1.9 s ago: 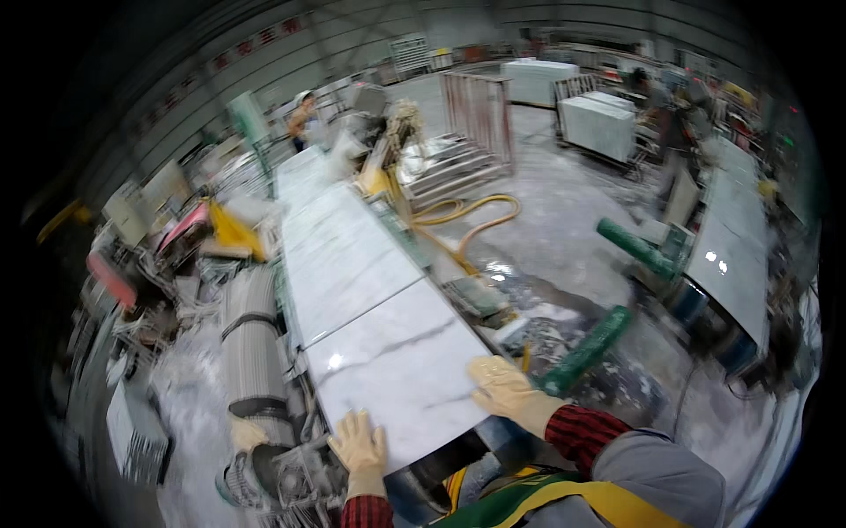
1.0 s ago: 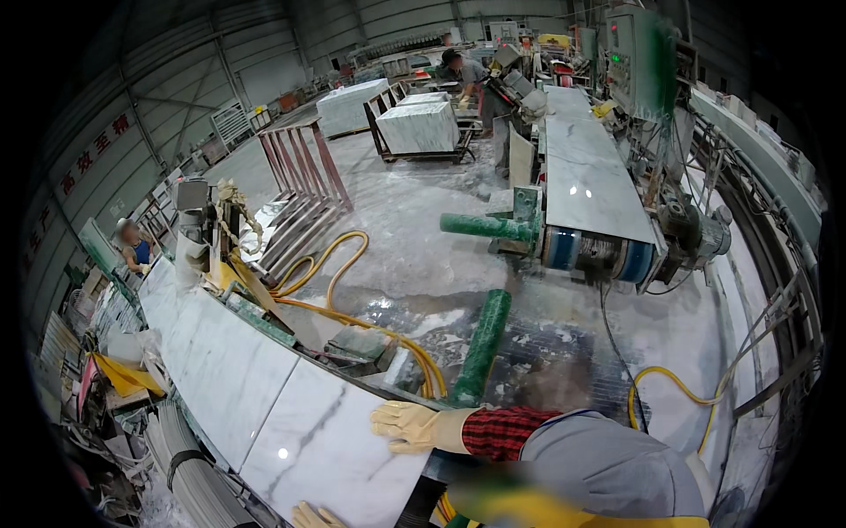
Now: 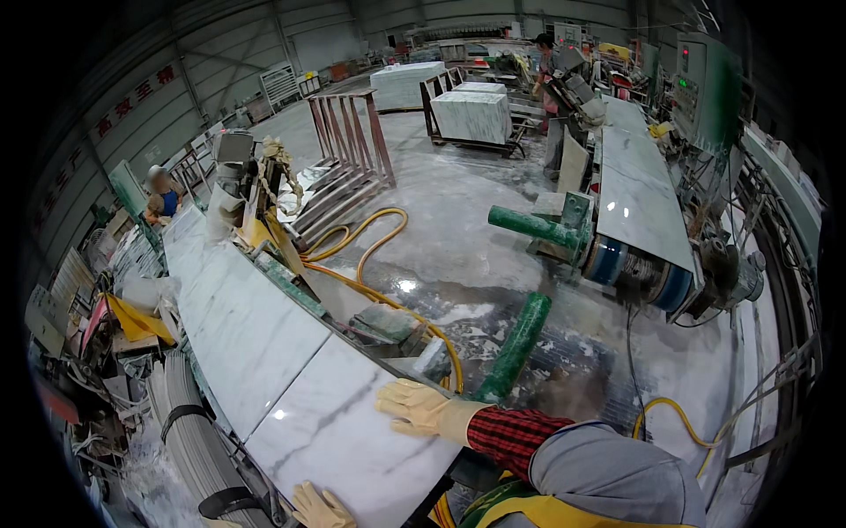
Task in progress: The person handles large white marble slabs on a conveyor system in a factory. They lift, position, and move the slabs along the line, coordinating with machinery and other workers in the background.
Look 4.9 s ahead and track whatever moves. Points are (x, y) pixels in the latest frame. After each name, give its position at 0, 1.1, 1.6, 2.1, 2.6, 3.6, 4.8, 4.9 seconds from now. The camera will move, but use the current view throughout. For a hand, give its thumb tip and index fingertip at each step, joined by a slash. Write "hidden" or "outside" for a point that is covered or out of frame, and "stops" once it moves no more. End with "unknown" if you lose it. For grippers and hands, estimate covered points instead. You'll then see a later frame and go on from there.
white marble slab with dark vein: (346, 429) (348, 434) (352, 437) (354, 439) (358, 440) (365, 448) (369, 455) (371, 455)
left hand: (326, 493)/(308, 485) (333, 499)/(310, 490) (335, 499)/(311, 491) (336, 501)/(313, 493) (339, 502)/(315, 493) (345, 505)/(321, 498) (350, 510)/(327, 503) (351, 511)/(328, 505)
right hand: (396, 424)/(380, 406) (401, 423)/(387, 407) (404, 424)/(390, 408) (408, 426)/(394, 410) (412, 427)/(398, 412) (420, 428)/(406, 417) (446, 444)/(431, 433) (450, 446)/(434, 435)

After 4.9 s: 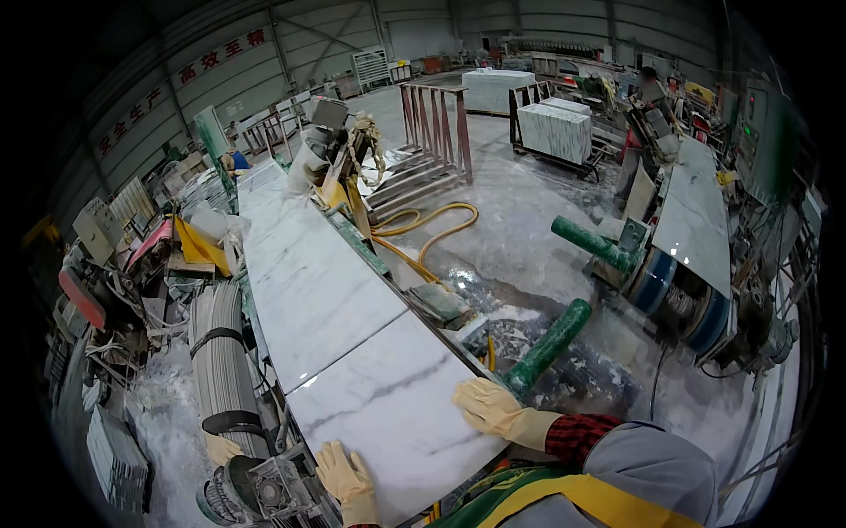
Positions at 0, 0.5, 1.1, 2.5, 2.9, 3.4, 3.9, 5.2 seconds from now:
white marble slab with dark vein: (394, 405) (397, 406) (401, 416) (412, 414) (410, 408) (512, 363) (644, 324) (669, 317)
left hand: (354, 457)/(335, 445) (357, 459)/(338, 447) (357, 468)/(338, 455) (338, 378)/(326, 369) (328, 377)/(308, 389) (386, 367)/(370, 378) (560, 317)/(558, 333) (622, 286)/(612, 299)
right hand: (469, 413)/(458, 398) (483, 423)/(472, 410) (539, 446)/(530, 428) (487, 475)/(504, 485) (478, 469)/(471, 474) (584, 424)/(578, 418) (705, 326)/(702, 323) (703, 370)/(695, 382)

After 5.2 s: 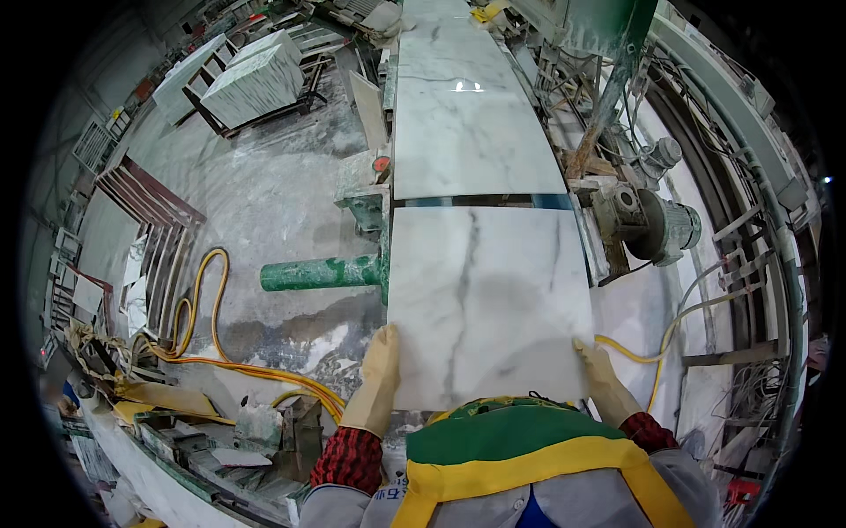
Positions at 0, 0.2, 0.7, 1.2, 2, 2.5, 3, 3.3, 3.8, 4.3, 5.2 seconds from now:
white marble slab with dark vein: (489, 304) (488, 298) (489, 286) (486, 283) (487, 262) (484, 265) (486, 252) (484, 240) (473, 240) (478, 224) (485, 208)
left hand: (392, 323)/(394, 331) (391, 317)/(390, 325) (393, 301)/(392, 309) (395, 298)/(389, 307) (435, 277)/(424, 242) (448, 251)/(431, 217) (454, 231)/(435, 201) (467, 300)/(465, 261) (427, 346)/(435, 316) (416, 335)/(429, 307) (418, 317)/(430, 292)
right hand: (576, 343)/(571, 344) (574, 334)/(582, 339) (572, 317)/(584, 321) (571, 309)/(579, 314) (555, 291)/(571, 256) (503, 222)/(514, 189) (499, 202)/(509, 170) (504, 198)/(511, 168) (498, 191)/(506, 161) (493, 199)/(502, 173) (471, 324)/(449, 301)

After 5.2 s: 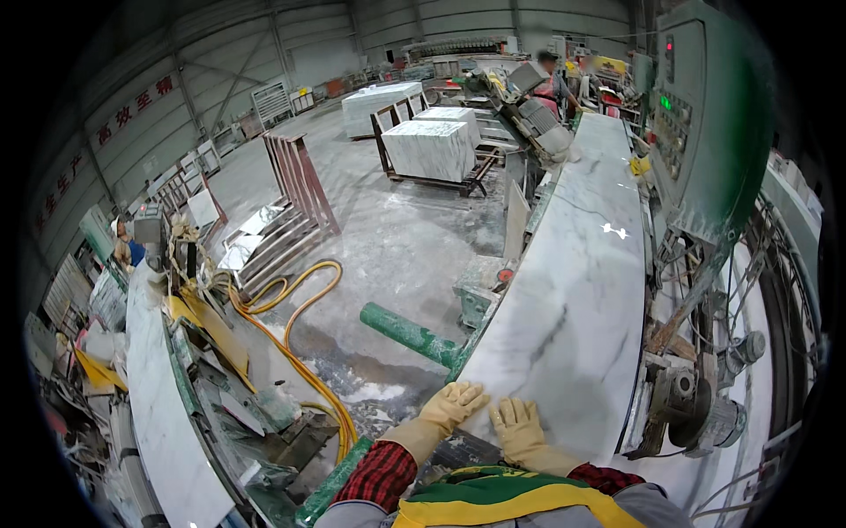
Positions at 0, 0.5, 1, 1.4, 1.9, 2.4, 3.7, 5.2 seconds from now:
white marble slab with dark vein: (566, 350) (550, 350) (543, 373) (538, 357) (535, 365) stops
white marble slab with faint veins: (182, 469) (182, 469) (188, 481) (184, 490) (188, 487) (189, 490) (180, 487) (147, 523)
left hand: (465, 409)/(486, 395) (297, 451)/(283, 436) (256, 517)/(251, 518) (241, 517)/(227, 513) (244, 523)/(230, 519) (247, 526)/(232, 521) (258, 519)/(247, 508) outside
right hand: (502, 436)/(496, 408) (509, 442)/(500, 408) (527, 424)/(522, 399) (533, 417)/(527, 386) (542, 417)/(534, 390) (521, 451)/(528, 418) outside (246, 518)/(235, 499)

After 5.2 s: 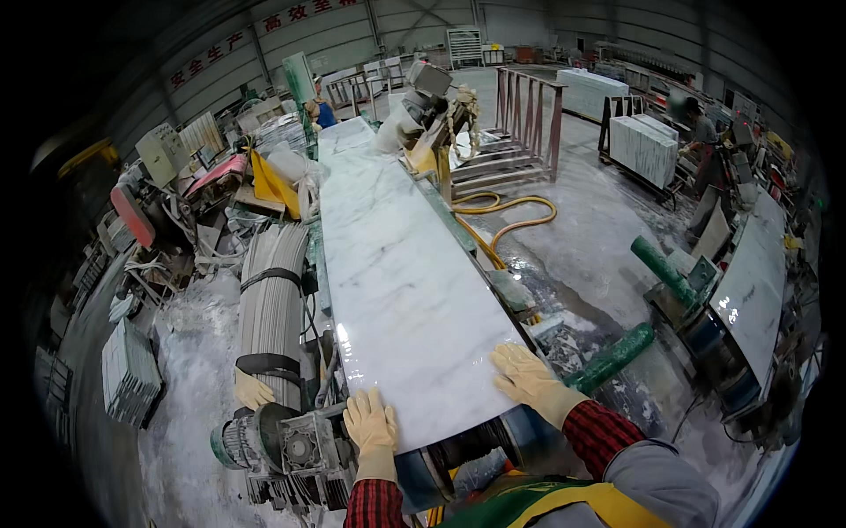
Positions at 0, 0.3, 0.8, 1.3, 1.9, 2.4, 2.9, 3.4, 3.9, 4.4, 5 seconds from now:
white marble slab with faint veins: (423, 350) (427, 352) (421, 353) (425, 356) (429, 356) (430, 361) (435, 362) (437, 364) (437, 370) (438, 369) (445, 381)
left hand: (390, 409)/(372, 390) (386, 407)/(369, 389) (375, 407)/(362, 391) (373, 405)/(361, 388) (371, 408)/(360, 391) stops
right hand: (499, 380)/(494, 355) (491, 363)/(485, 345) (486, 360)/(483, 341) (491, 364)/(486, 345) (492, 365)/(487, 348) (495, 367)/(492, 351) (498, 369)/(495, 353) (501, 371)/(498, 356) (503, 375)/(500, 359) (504, 378)/(500, 363) (521, 398)/(518, 383)

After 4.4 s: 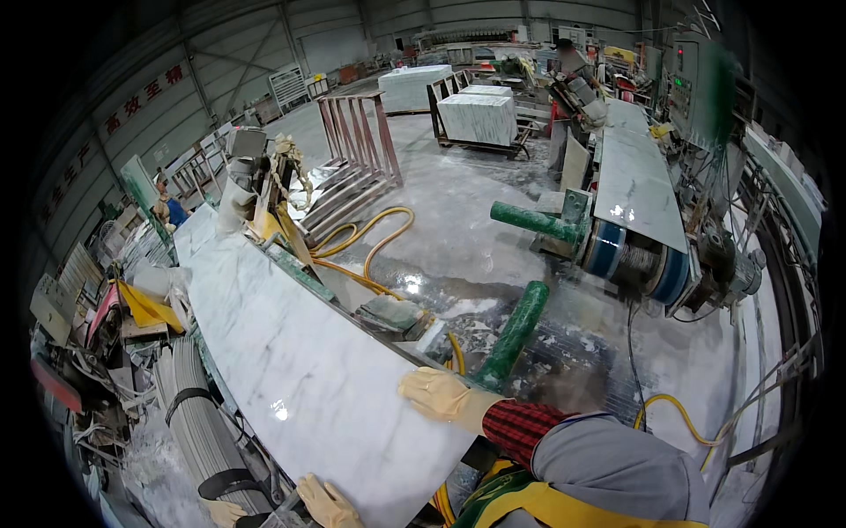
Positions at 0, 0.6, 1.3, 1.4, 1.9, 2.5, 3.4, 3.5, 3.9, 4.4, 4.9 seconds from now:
white marble slab with faint veins: (354, 424) (366, 431) (370, 447) (369, 449) (374, 449) (375, 451) (381, 452) (381, 454) (385, 458) (386, 464) (392, 459)
left hand: (326, 487)/(309, 478) (329, 485)/(312, 475) (338, 486)/(320, 479) (338, 487)/(320, 479) (340, 490)/(322, 481) (346, 493)/(326, 484) (351, 498)/(331, 490) (353, 499)/(331, 491) (356, 501)/(335, 493) (361, 505)/(340, 496) (392, 506)/(373, 492)
right hand: (415, 404)/(403, 393) (441, 413)/(430, 402) (484, 431)/(472, 424) (484, 431)/(471, 424) (486, 432)/(474, 427) (491, 436)/(480, 429) (501, 441)/(487, 434) (501, 441)/(487, 435) (502, 443)/(492, 436) (511, 445)/(500, 436) (519, 454)/(520, 459)

